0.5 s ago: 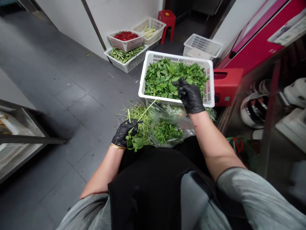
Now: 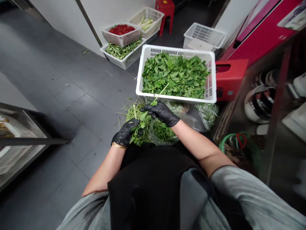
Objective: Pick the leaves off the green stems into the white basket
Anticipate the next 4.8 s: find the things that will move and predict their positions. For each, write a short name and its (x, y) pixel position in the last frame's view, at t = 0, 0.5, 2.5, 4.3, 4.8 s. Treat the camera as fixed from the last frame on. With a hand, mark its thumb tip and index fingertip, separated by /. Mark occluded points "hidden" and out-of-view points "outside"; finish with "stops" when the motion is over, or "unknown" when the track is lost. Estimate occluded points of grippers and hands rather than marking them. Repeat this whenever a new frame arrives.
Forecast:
right hand: (143, 110)/(143, 113) (151, 122)/(155, 122) (133, 118)/(132, 118) (143, 121)/(145, 118) (147, 118)/(152, 124)

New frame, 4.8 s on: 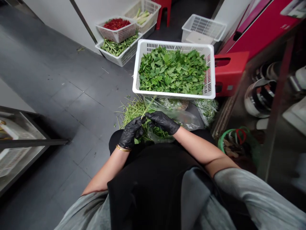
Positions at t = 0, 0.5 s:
bunch of leafy green stems: (142, 127) (134, 134)
left hand: (143, 122)/(145, 119) (136, 123)/(138, 120)
right hand: (144, 117)/(149, 123) (150, 118)/(156, 123)

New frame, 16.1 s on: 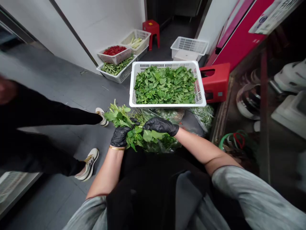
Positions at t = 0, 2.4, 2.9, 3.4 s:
bunch of leafy green stems: (130, 127) (132, 130) (128, 133) (134, 132)
right hand: (146, 125)/(146, 129) (139, 130)/(145, 131) (143, 136)/(154, 135) unknown

